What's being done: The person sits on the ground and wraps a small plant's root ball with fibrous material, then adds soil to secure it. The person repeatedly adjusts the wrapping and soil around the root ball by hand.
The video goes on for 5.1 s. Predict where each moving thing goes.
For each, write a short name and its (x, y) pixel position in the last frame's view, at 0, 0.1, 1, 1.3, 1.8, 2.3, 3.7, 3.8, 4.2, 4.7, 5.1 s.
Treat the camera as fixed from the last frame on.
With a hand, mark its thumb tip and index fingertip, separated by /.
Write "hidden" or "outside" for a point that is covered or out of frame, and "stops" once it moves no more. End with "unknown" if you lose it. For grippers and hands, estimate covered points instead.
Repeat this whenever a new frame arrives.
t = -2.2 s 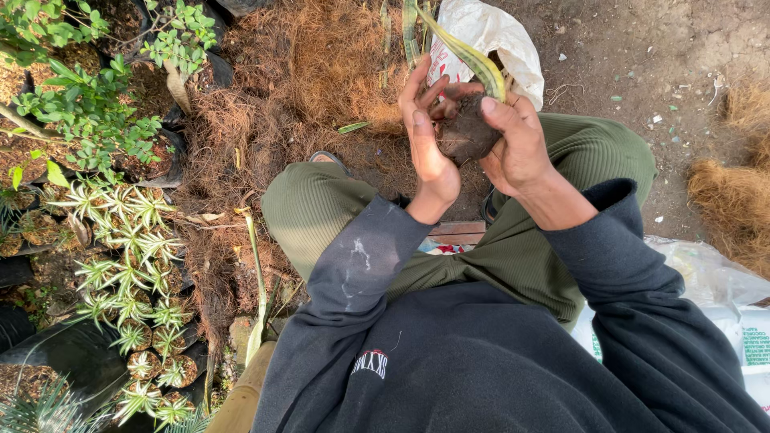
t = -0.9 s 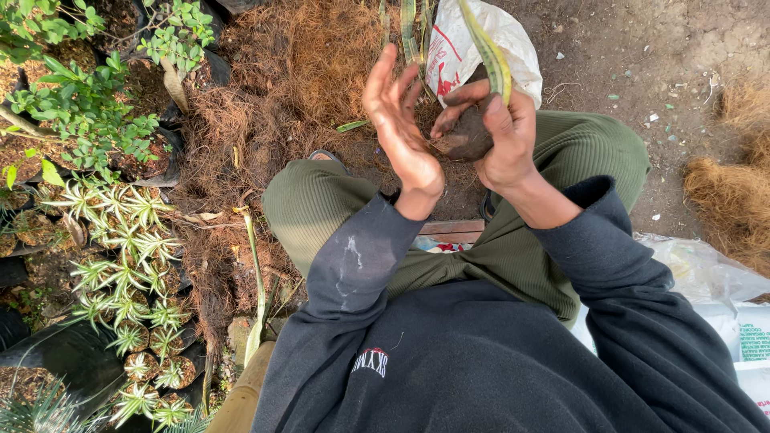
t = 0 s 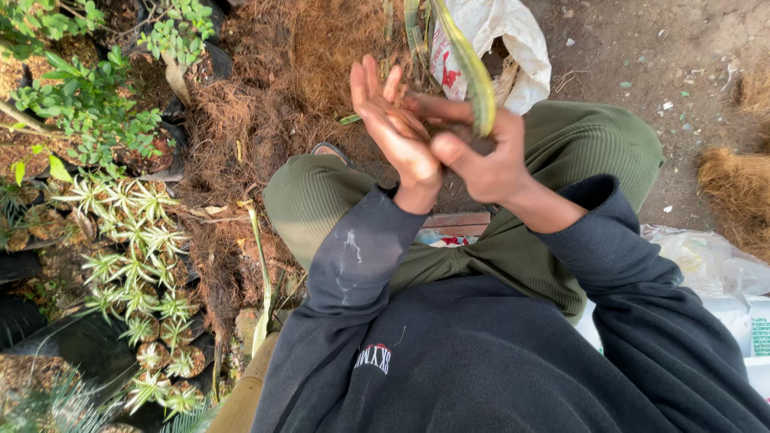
snake plant cutting with soil root ball: (460, 135) (479, 130) (469, 120) (481, 122) (463, 112) (436, 123) (433, 121) (433, 126) (449, 115) (440, 121) (449, 120)
left hand: (358, 110)/(357, 61) (345, 102)/(353, 59) (475, 113)/(438, 78) (424, 145)/(384, 63) (459, 110)/(412, 50) (453, 94)/(448, 102) (401, 60)/(418, 108) (411, 55)/(417, 99) (447, 77)/(465, 65) (430, 60)/(437, 96) (436, 54)/(447, 61)
right hand: (443, 142)/(427, 103) (466, 115)/(454, 92) (472, 78)/(454, 80) (461, 113)/(459, 77) (462, 97)/(453, 53) (533, 48)/(516, 31) (450, 141)/(454, 169) (448, 135)/(455, 161) (445, 138)/(460, 163) (457, 125)/(453, 168) (433, 147)/(468, 125)

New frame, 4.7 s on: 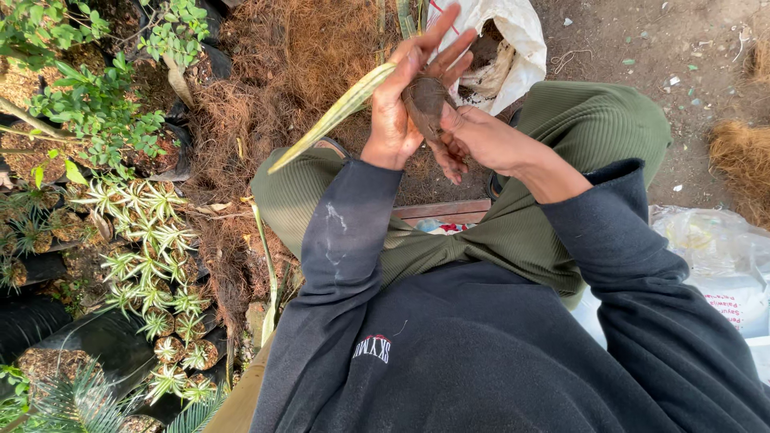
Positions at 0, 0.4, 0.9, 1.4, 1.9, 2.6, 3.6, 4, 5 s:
snake plant cutting with soil root ball: (427, 106) (437, 105) (433, 117) (429, 110) (436, 92) (436, 122) (451, 120) (460, 125) (450, 107)
left hand: (411, 44)/(422, 81) (418, 38)/(433, 45) (380, 57)/(405, 90) (379, 72)/(449, 71) (388, 51)/(427, 24) (416, 62)/(428, 98) (429, 69)/(441, 98) (456, 77)/(471, 95) (397, 124)/(382, 57)
right hand: (444, 109)/(443, 154) (422, 133)/(458, 109) (421, 143)/(455, 117) (433, 135)/(433, 122) (430, 119)/(438, 91) (416, 141)/(443, 90) (462, 141)/(469, 36) (477, 127)/(482, 25) (481, 45)/(435, 69)

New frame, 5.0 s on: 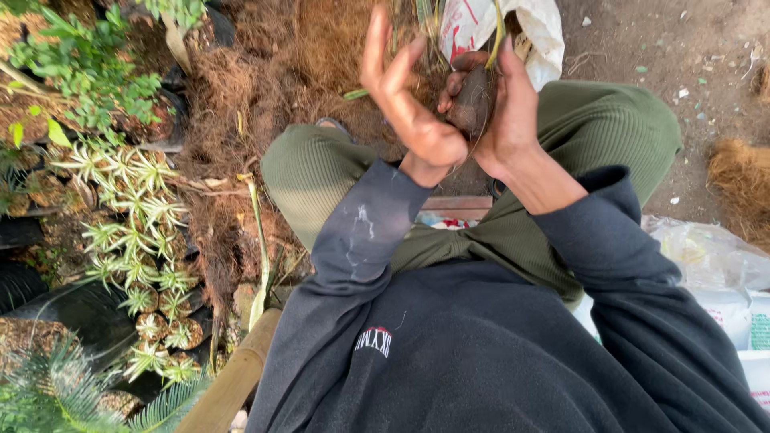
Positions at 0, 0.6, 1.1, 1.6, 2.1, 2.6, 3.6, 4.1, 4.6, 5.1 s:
snake plant cutting with soil root ball: (474, 102) (473, 87) (501, 102) (476, 103) (486, 87) (466, 107) (486, 97) (488, 100) (496, 67) (507, 65)
left hand: (426, 114)/(415, 42) (472, 75)/(456, 10) (411, 113)/(415, 31) (440, 115)/(420, 17) (402, 116)/(393, 22) (421, 134)/(422, 46) (413, 104)/(410, 26) (474, 141)/(481, 44) (485, 77)/(488, 31) (491, 90)/(477, 24)
right hand: (514, 40)/(462, 61) (470, 66)/(458, 58) (533, 35)/(505, 70) (491, 50)/(466, 54) (501, 43)/(486, 32) (493, 36)/(466, 61) (506, 18)/(487, 55) (516, 18)/(485, 59) (566, 14)/(477, 16) (500, 29)/(506, 3)

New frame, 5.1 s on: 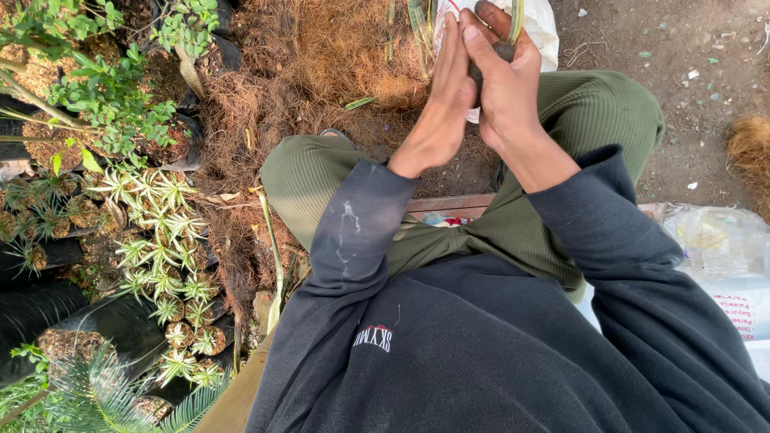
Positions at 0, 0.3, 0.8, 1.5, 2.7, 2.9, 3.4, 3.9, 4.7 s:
snake plant cutting with soil root ball: (484, 63) (458, 73) (438, 93) (430, 88) (423, 91) (415, 84) (432, 80) (450, 94) (463, 89)
left hand: (468, 87)/(453, 26) (430, 53)/(438, 16) (425, 45)/(444, 75) (407, 34)/(427, 68) (400, 46)/(438, 36) (403, 45)/(437, 45) (399, 34)/(426, 48) (431, 29)/(439, 66) (434, 30)/(483, 36)
right hand: (473, 29)/(480, 4) (463, 50)/(461, 13) (494, 35)/outside (433, 93)/(459, 98) (417, 154)/(445, 60) (401, 169)/(412, 78) (420, 114)/(461, 72) (446, 95)/(471, 97) (434, 123)/(474, 48)

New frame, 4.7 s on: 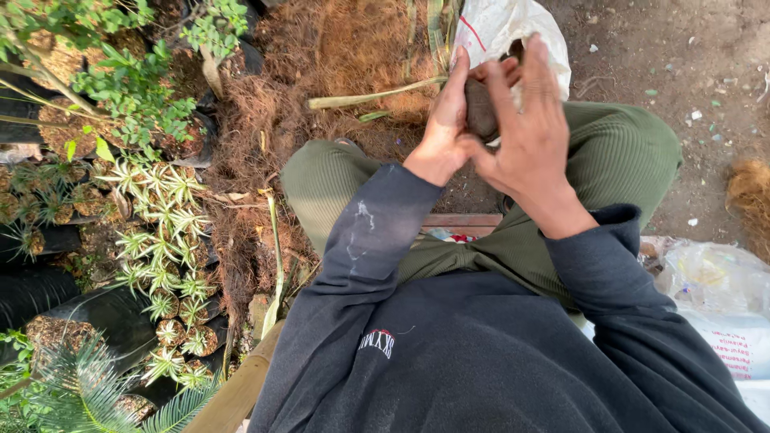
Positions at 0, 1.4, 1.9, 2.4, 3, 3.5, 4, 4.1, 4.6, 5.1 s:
snake plant cutting with soil root ball: (481, 106) (475, 123) (483, 146) (486, 146) (487, 149) (492, 149) (495, 131) (497, 113) (494, 127) (483, 113)
left hand: (458, 49)/(504, 58) (447, 79)/(475, 70) (472, 84)/(474, 114) (480, 103)/(485, 64) (523, 150)/(494, 102) (519, 189)/(504, 131) (434, 116)/(431, 79) (440, 150)/(424, 106) (523, 161)/(488, 70) (507, 113)/(482, 67)
right hand: (455, 135)/(498, 67) (466, 150)/(488, 104) (459, 172)/(498, 91) (505, 112)/(479, 90) (486, 107)/(466, 103) (508, 92)/(486, 94) (496, 88)/(489, 80) (508, 62)/(495, 64) (505, 57)/(460, 59) (518, 50)/(471, 54)

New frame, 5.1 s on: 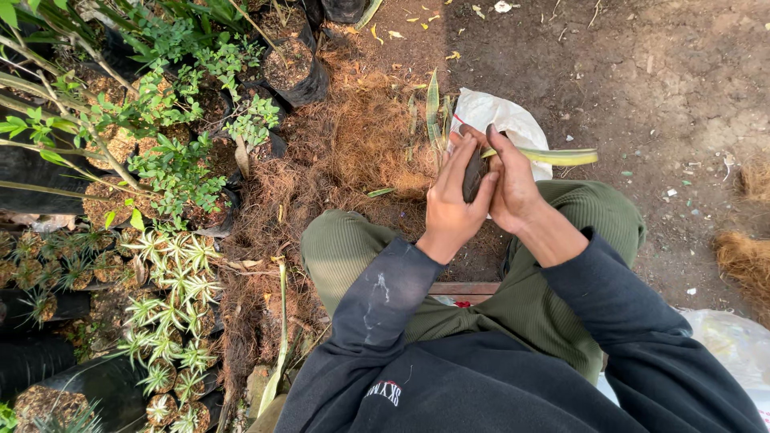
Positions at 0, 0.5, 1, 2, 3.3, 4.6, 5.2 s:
snake plant cutting with soil root ball: (474, 174) (468, 180) (471, 185) (457, 175) (447, 189) (450, 183) (453, 186)
left hand: (494, 174)/(471, 139) (479, 178)/(483, 164) (488, 185)/(491, 189) (440, 149)/(461, 141) (436, 142)/(441, 167) (433, 148)/(450, 156) (430, 148)/(437, 172)
right hand: (498, 127)/(462, 131) (484, 146)/(464, 148) (481, 154)/(457, 167) (455, 192)/(472, 180) (446, 212)/(471, 213) (456, 187)/(461, 202) (451, 196)/(464, 196)

